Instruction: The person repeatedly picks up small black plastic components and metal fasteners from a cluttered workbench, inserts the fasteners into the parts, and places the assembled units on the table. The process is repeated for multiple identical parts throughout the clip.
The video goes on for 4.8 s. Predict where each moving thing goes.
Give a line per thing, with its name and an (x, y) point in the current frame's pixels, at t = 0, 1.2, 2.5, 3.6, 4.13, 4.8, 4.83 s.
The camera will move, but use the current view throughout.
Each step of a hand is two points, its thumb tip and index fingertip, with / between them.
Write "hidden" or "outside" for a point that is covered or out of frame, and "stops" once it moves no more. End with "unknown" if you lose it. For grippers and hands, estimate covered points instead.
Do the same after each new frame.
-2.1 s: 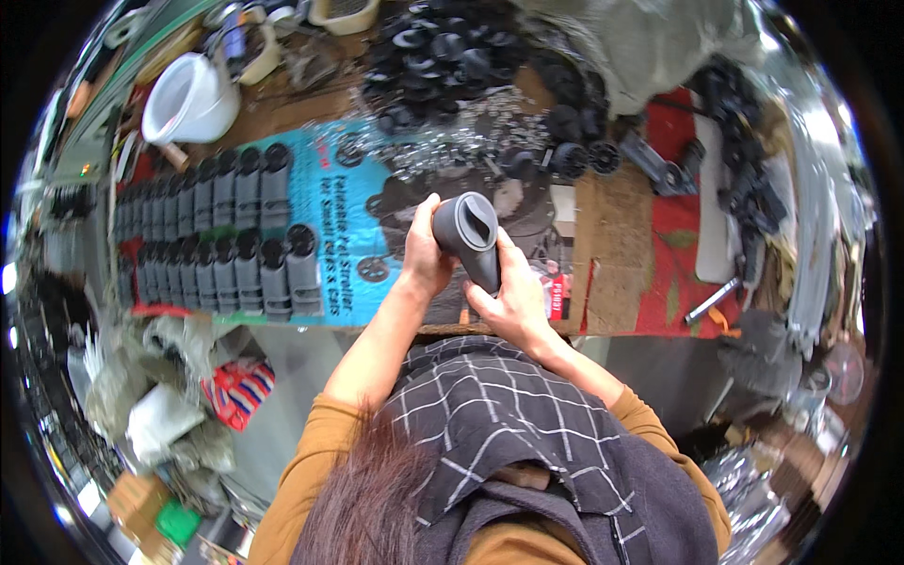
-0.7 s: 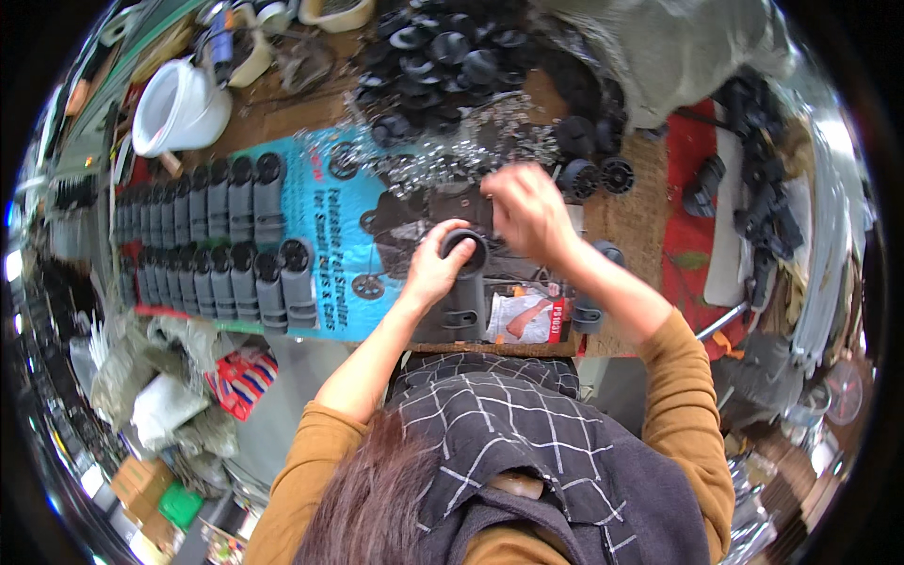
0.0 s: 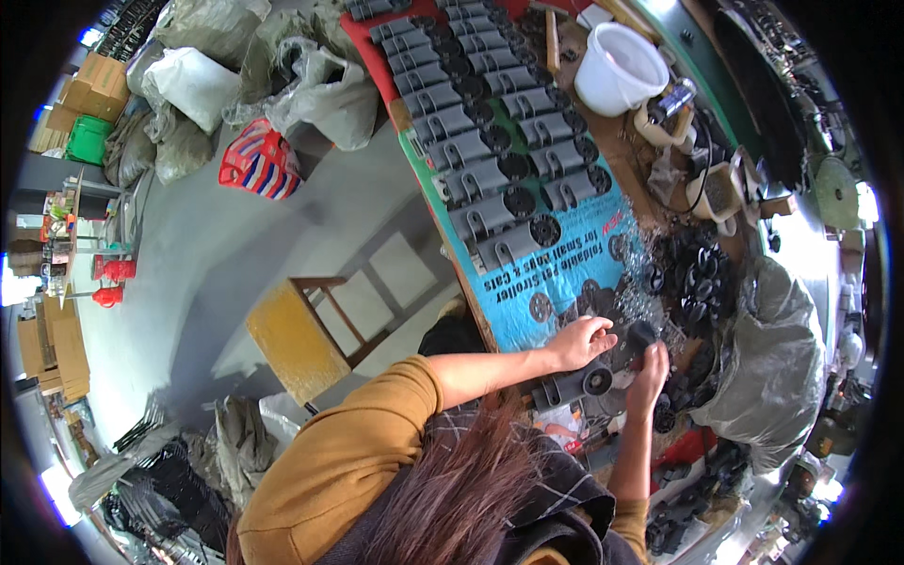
gray plastic joint housing: (572, 387) (572, 387) (544, 391) (601, 390) (585, 417) (597, 433) (596, 431)
round black ridged cap: (643, 338) (585, 385) (564, 375) (610, 382) (603, 401) (623, 417) (621, 417)
left hand: (615, 341)/(608, 326) (586, 374)/(586, 369) (565, 369)/(576, 357) (620, 340)/(610, 367) (615, 362)/(609, 384) (604, 438)/(632, 395) (600, 437)/(632, 396)
right hand: (650, 345)/(646, 337) (595, 397)/(586, 397) (567, 378)/(573, 373) (584, 397)/(593, 387) (617, 406)/(603, 414) (577, 427)/(570, 417) (586, 433)/(584, 432)

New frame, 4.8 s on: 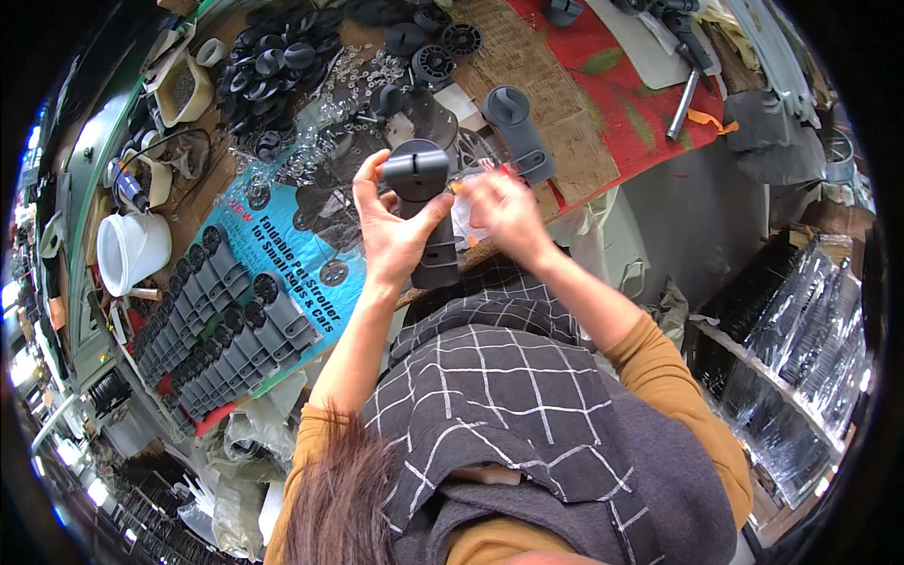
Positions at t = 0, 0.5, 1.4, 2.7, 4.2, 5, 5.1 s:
gray plastic joint housing: (518, 133) (532, 199) hidden hidden hidden hidden hidden
gray plastic joint housing: (428, 223) (453, 219) hidden hidden hidden hidden hidden
gray plastic joint housing: (564, 10) (564, 10) (564, 10) (443, 226) (436, 228) (391, 188) (382, 197)
round black ridged cap: (417, 168) (453, 168) hidden hidden hidden hidden hidden
round black ridged cap: hidden hidden hidden (329, 46) (403, 186) (361, 159) (348, 164)
left hand: (448, 199)/(388, 155) (477, 202)/(427, 154) (448, 202)/(448, 185) (404, 174)/(390, 184) (402, 198)/(389, 182) (335, 175)/(343, 168) (308, 180)/(335, 165)
right hand: (465, 193)/(471, 187) (546, 212)/(506, 191) (584, 183)/(591, 176) (340, 52)/(340, 44) (418, 187)/(417, 170) (389, 221)/(400, 189) (375, 225)/(385, 204)

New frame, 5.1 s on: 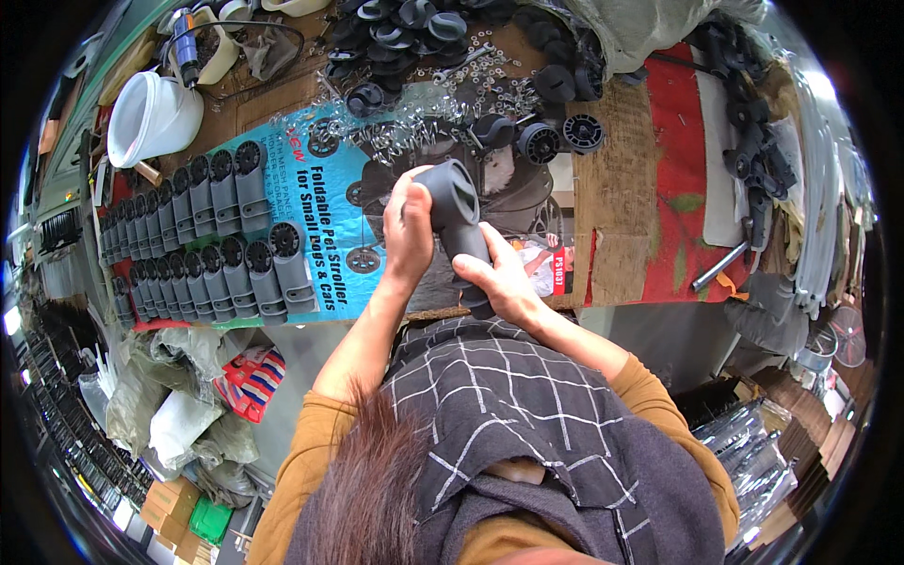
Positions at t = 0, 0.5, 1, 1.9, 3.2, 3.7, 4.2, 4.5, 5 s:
gray plastic joint housing: (459, 226) (455, 239) (495, 224) (619, 248) stops
round black ridged cap: (459, 191) (457, 199) (511, 208) (627, 227) stops
gray plastic joint housing: hidden hidden hidden (753, 205) (720, 207) stops
gray plastic joint housing: hidden hidden hidden hidden (762, 66) (776, 95) (698, 173) stops
gray plastic joint housing: hidden hidden hidden hidden (731, 52) (731, 52) (726, 46) (713, 82) (711, 60)
gray plastic joint housing: hidden hidden hidden hidden (724, 59) (709, 58) (701, 55) (683, 71) (666, 80)
gray plastic joint housing: hidden hidden hidden hidden (692, 75) (680, 87) (675, 94) (670, 115) (657, 110)
left hand: (413, 182)/(433, 170) (391, 177)/(439, 176) (450, 173)/(488, 178) (546, 102)/(568, 87) (717, 71)/(694, 33) (696, 88)/(705, 70) (686, 104)/(696, 86) (660, 124)/(686, 108) (657, 140)/(659, 110)
right hand: (451, 262)/(458, 234) (458, 242)/(477, 212) (485, 259)/(516, 202) (745, 221)/(758, 221) (753, 81)/(758, 88) (764, 105)/(768, 110) (712, 60)/(726, 61) (707, 115)/(711, 113) (699, 86)/(708, 67)

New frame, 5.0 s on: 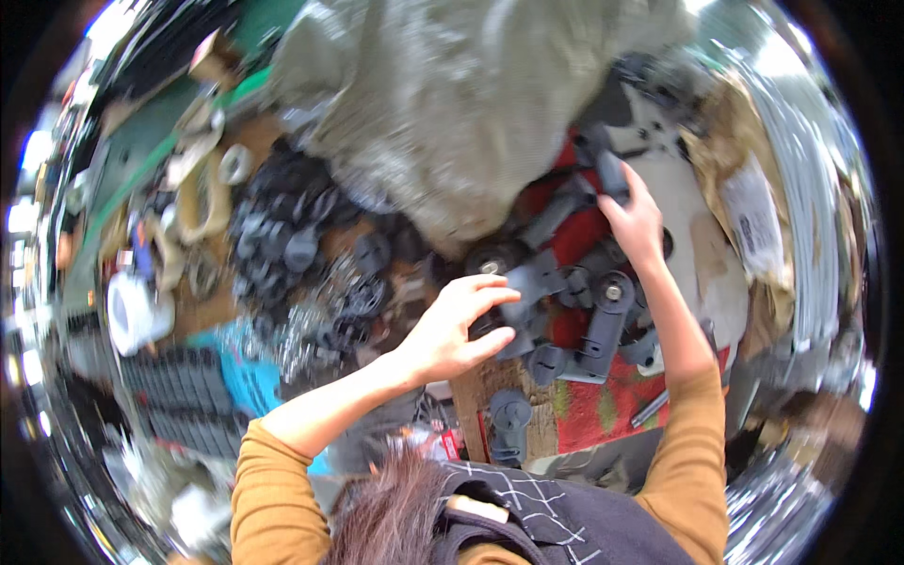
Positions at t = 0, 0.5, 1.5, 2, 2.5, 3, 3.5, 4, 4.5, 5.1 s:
gray plastic joint housing: (508, 427) (508, 427) (508, 427) (508, 427) (508, 427) (508, 427) (508, 427) (508, 427) (508, 427) (458, 484)
gray plastic joint housing: (506, 297) (357, 431) (369, 436) (373, 433) (382, 438) (315, 460) (317, 488) (363, 477) (401, 478) (407, 455)
round black ridged cap: (508, 411) (508, 411) (508, 411) (508, 411) (508, 411) (508, 411) (508, 411) (508, 411) (508, 411) (489, 475)
round black ridged cap: hidden hidden (364, 409) (369, 407) (369, 407) (303, 435) (309, 465) (366, 469) (405, 451) (424, 430)
gray plastic joint housing: (605, 162) (628, 231) stops
gray plastic joint housing: (521, 275) (478, 288) stops
left hand: (503, 338)/(513, 290) (348, 404)/(347, 384) (356, 415)/(346, 394) (362, 411)/(360, 384) (371, 425)/(358, 397) (274, 441)/(300, 415) (271, 437)/(300, 441) (330, 434)/(367, 442) (408, 482)/(406, 429) (432, 458)/(419, 410)
right hand: (601, 200)/(615, 163) (351, 310)/(357, 300) (374, 414)/(388, 406) (371, 411)/(378, 391) (371, 409)/(384, 393) (316, 483)/(329, 457) (300, 481)/(318, 467) (353, 494)/(385, 480) (395, 491)/(400, 472) (457, 498)/(446, 469)

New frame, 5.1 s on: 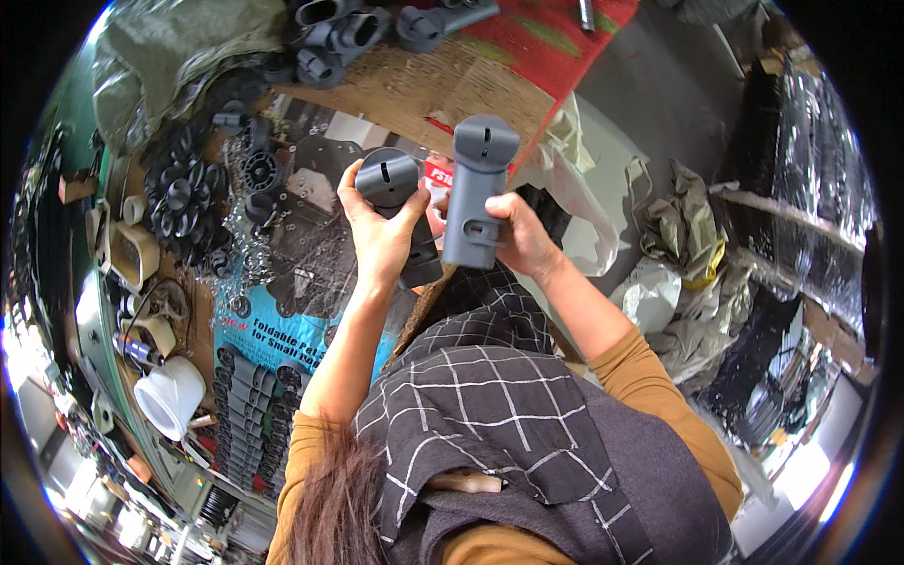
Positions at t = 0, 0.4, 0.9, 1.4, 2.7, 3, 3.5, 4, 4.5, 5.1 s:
gray plastic joint housing: (477, 192) (576, 234) hidden hidden hidden hidden hidden hidden hidden hidden
gray plastic joint housing: (445, 21) (445, 21) (445, 21) (402, 66) (316, 314) (316, 314) (348, 290) (355, 281) (358, 282) (307, 267)
round black ridged cap: (484, 141) (587, 205) hidden hidden hidden hidden hidden hidden hidden hidden
round black ridged cap: hidden hidden hidden hidden (297, 283) (317, 295) (329, 261) (337, 258) (338, 259) (295, 260)
left hand: (426, 195)/(366, 166) (447, 221)/(422, 188) (391, 240)/(378, 221) (359, 249)/(332, 230) (296, 289)/(296, 285) (305, 288)/(308, 285) (336, 276)/(322, 274) (347, 270)/(333, 255) (349, 275)/(332, 255) (308, 264)/(295, 263)
right hand: (488, 202)/(450, 191) (561, 247)/(563, 234) (533, 141)/(544, 124) (418, 93)/(387, 47) (313, 269)/(321, 264) (306, 274)/(311, 272) (348, 252)/(355, 239) (344, 252)/(343, 234) (351, 254)/(340, 234) (331, 285)/(328, 235)

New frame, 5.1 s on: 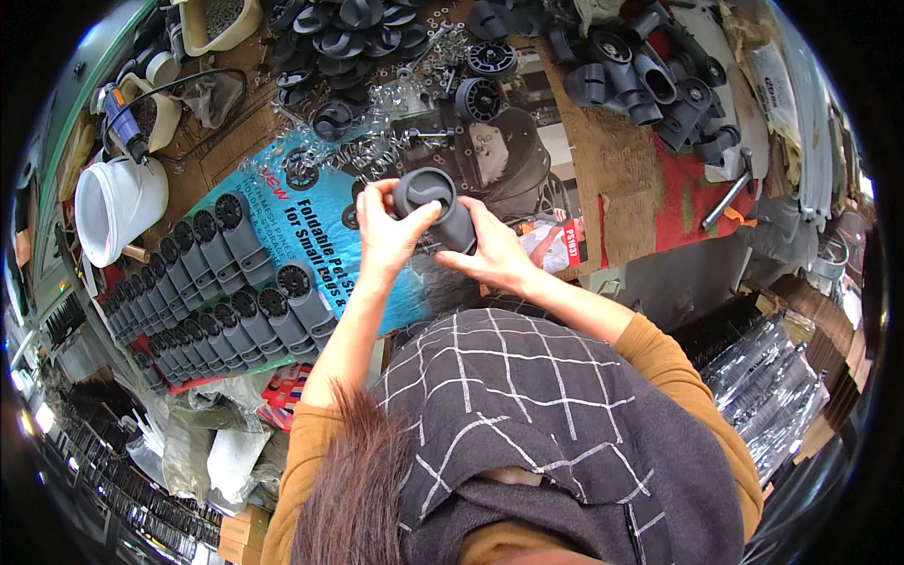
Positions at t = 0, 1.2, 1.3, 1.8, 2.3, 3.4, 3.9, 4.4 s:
gray plastic joint housing: (441, 215) (488, 243) (492, 221) (583, 220) stops
gray plastic joint housing: (634, 96) (634, 96) (634, 96) (634, 96) (564, 129) (444, 260) (449, 249) (458, 256)
round black ridged cap: (427, 195) (483, 207) (494, 200) (583, 198) stops
round black ridged cap: hidden hidden hidden hidden hidden (439, 178) (449, 209) (452, 219)
left hand: (436, 210)/(404, 186) (417, 181)/(459, 176) (433, 165)/(475, 172) (468, 178)/(466, 174) (445, 145)/(457, 138) (432, 196)/(421, 173) (435, 213)/(425, 189) (441, 234)/(433, 203)
right hand: (440, 243)/(460, 195) (478, 229)/(493, 197) (475, 264)/(510, 185) (598, 160)/(656, 141) (603, 178)/(609, 163) (455, 176)/(453, 168) (461, 211)/(472, 198) (461, 225)/(464, 204)

